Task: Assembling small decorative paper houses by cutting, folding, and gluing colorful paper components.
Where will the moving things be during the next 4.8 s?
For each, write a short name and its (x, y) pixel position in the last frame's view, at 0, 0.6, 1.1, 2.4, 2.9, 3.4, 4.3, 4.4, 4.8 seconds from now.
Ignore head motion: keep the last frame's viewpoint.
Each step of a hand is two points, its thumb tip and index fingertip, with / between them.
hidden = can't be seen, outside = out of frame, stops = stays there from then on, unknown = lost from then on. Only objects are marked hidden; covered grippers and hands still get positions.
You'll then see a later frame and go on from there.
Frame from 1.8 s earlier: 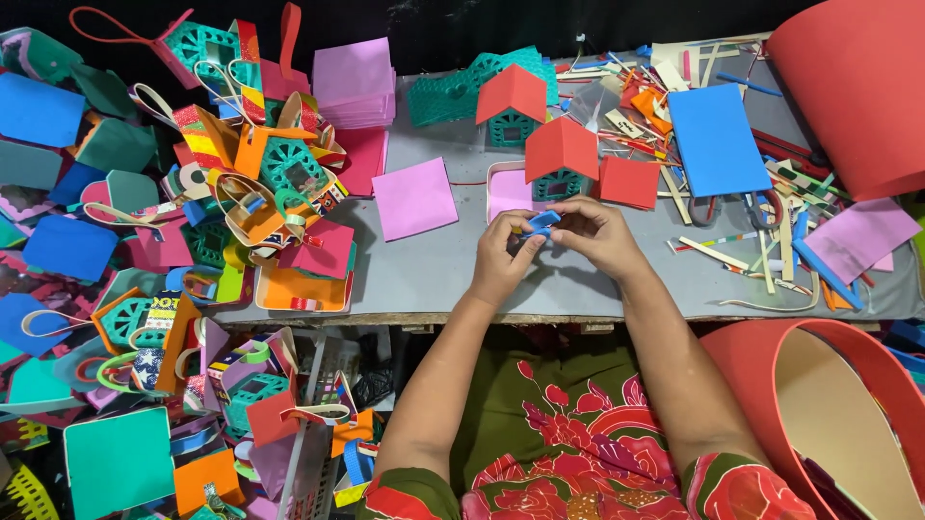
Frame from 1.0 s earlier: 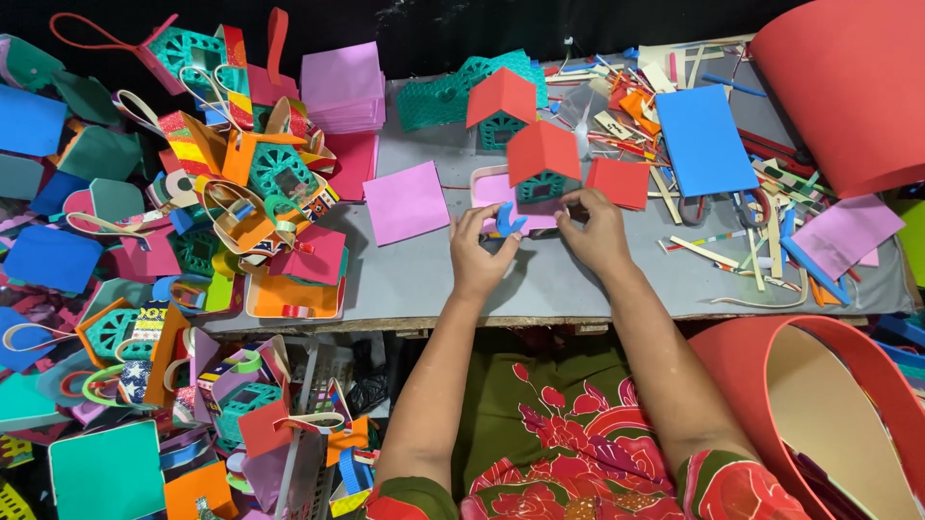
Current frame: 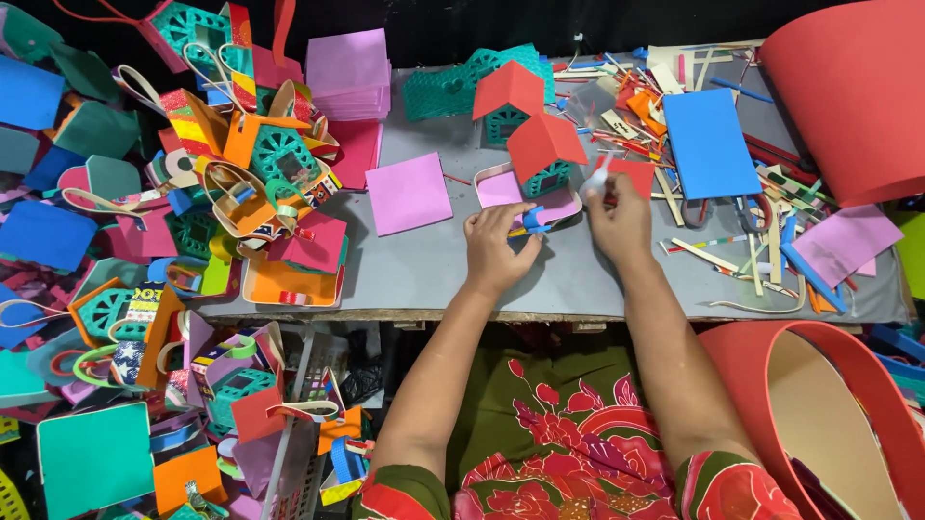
small white glue bottle: (596, 183) (622, 179) (601, 192) (634, 184) (637, 184) (636, 185) (641, 183) (643, 182) (634, 185)
right hand: (588, 192)/(599, 180) (633, 184)/(631, 176) (606, 191)/(609, 186) (644, 177)/(639, 179) (645, 176)/(641, 178) (644, 177)/(640, 177) (647, 175)/(644, 178) (650, 174)/(647, 177) (639, 177)/(637, 180)

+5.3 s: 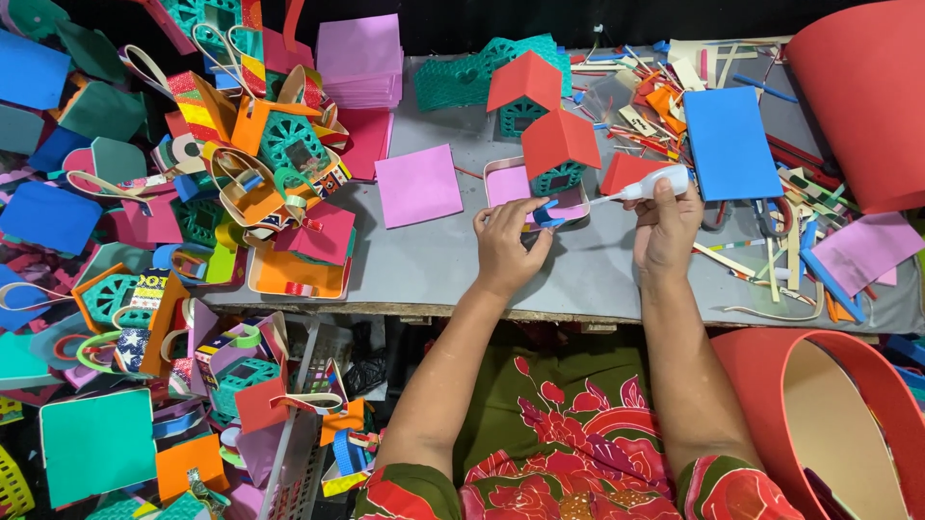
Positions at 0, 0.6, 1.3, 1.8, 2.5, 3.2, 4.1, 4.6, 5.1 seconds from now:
small blue foam strip: (545, 214) (545, 216) (543, 213) (544, 214) (543, 214) (539, 214) (522, 214) stops
small white glue bottle: (658, 183) (650, 186) (655, 188) (652, 186) (660, 185) (674, 166) (604, 182) (595, 197) (612, 142)
left hand: (551, 228)/(548, 201) (551, 231)/(550, 203) (548, 228)/(546, 199) (549, 228)/(545, 199) (550, 227)/(544, 199) (549, 228)/(544, 198) (533, 227)/(530, 192) stops
right hand: (664, 174)/(661, 178) (655, 178)/(653, 177) (660, 178)/(658, 181) (655, 178)/(655, 178) (666, 175)/(663, 179) (666, 172)/(684, 163) (619, 188)/(624, 156) (605, 203)/(584, 185) (604, 162)/(605, 140)

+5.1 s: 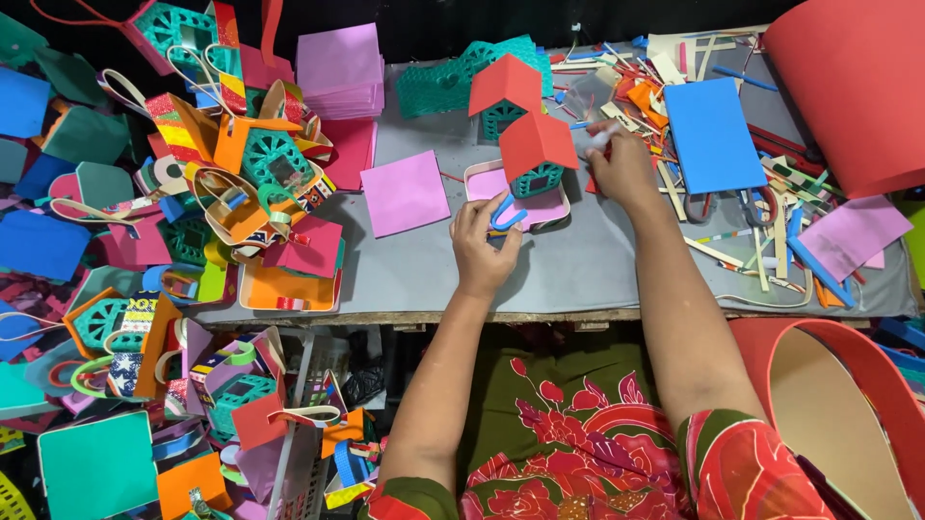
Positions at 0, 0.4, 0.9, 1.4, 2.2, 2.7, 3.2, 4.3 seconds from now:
left hand: (519, 224)/(508, 190) (520, 226)/(510, 191) (524, 224)/(498, 198) (524, 221)/(505, 202) (509, 223)/(504, 206) (505, 224)/(504, 210) stops
right hand: (589, 160)/(589, 138) (580, 156)/(590, 125) (616, 156)/(622, 134) (523, 223)/(516, 221) (532, 211)/(528, 206) (535, 214)/(529, 207) (536, 216)/(528, 208) (540, 222)/(528, 206)

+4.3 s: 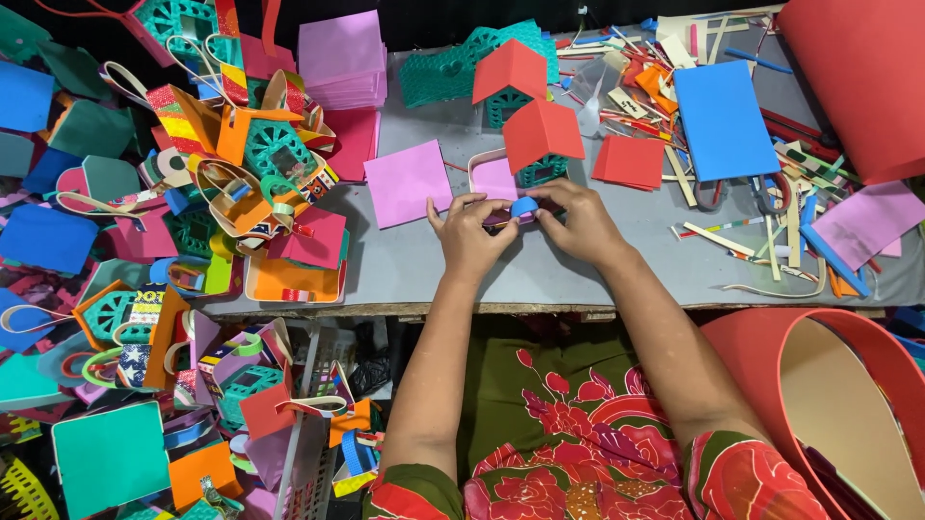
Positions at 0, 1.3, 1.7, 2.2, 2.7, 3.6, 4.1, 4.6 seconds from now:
small white glue bottle: (588, 116) (588, 116) (588, 116) (588, 116) (588, 116) (583, 117) (628, 147) (598, 194)
right hand: (541, 213)/(529, 197) (538, 214)/(529, 199) (537, 222)/(525, 195) (528, 227)/(527, 189) (528, 226)/(521, 194) (583, 134)/(603, 103) (628, 148)/(633, 134) (591, 200)/(602, 187)

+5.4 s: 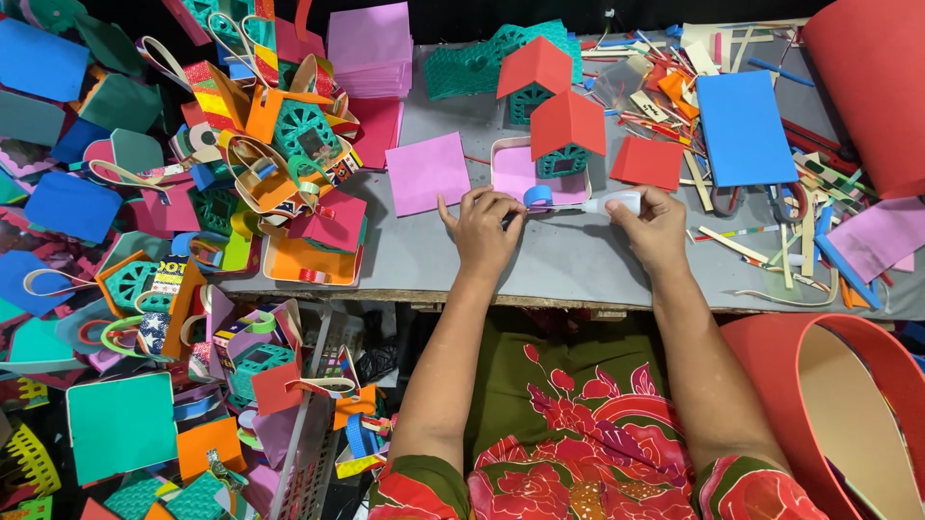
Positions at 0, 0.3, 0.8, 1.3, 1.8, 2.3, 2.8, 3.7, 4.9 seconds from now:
small white glue bottle: (614, 204) (614, 205) (611, 205) (621, 204) (637, 206) (646, 205) (642, 205) (637, 206) (632, 206)
left hand: (519, 214)/(522, 213) (519, 215)/(522, 213) (519, 213)/(519, 205) (521, 213)/(519, 179) (519, 211)/(515, 178) (532, 214)/(524, 180) (539, 206)/(548, 194) (538, 206)/(547, 196) (540, 215)/(549, 196)
right hand: (605, 203)/(615, 201) (605, 205)/(614, 203) (604, 206)/(613, 201) (614, 203)/(620, 198) (632, 200)/(639, 197) (641, 198)/(647, 196) (634, 199)/(641, 196) (626, 200)/(636, 197) (621, 203)/(632, 199)

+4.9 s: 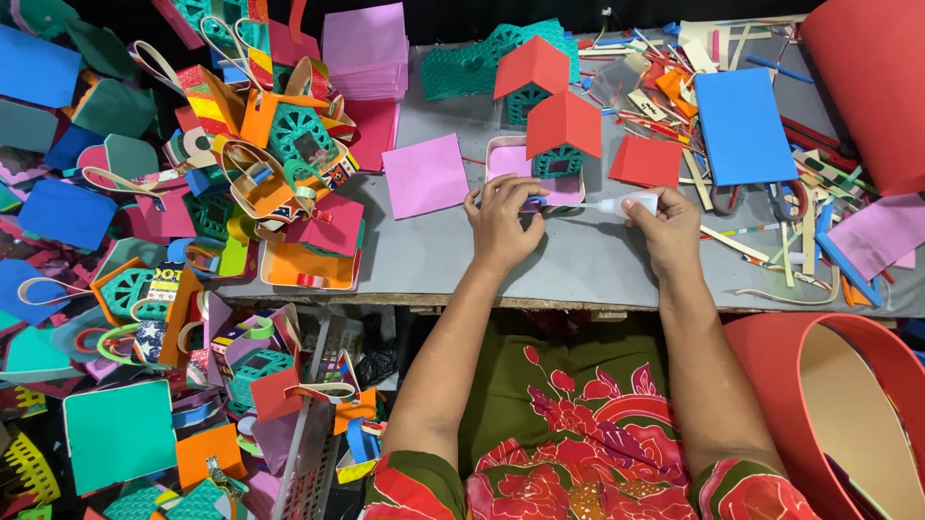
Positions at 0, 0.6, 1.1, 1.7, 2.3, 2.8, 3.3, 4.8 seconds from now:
small white glue bottle: (630, 205) (648, 203) (661, 155) (619, 138) (609, 128) stops
left hand: (538, 215)/(547, 196) (539, 213)/(545, 198) (542, 214)/(546, 197) (545, 217)/(548, 186) (535, 210)/(523, 178) (532, 198)/(509, 174) (500, 186)/(492, 173) (440, 208)/(416, 178)
right hand: (620, 202)/(631, 198) (643, 196)/(653, 196) (660, 163)/(684, 152) (607, 155)/(626, 102) (601, 150)/(629, 97) (614, 170)/(625, 139) (596, 183)/(595, 167) (684, 156)/(685, 145)

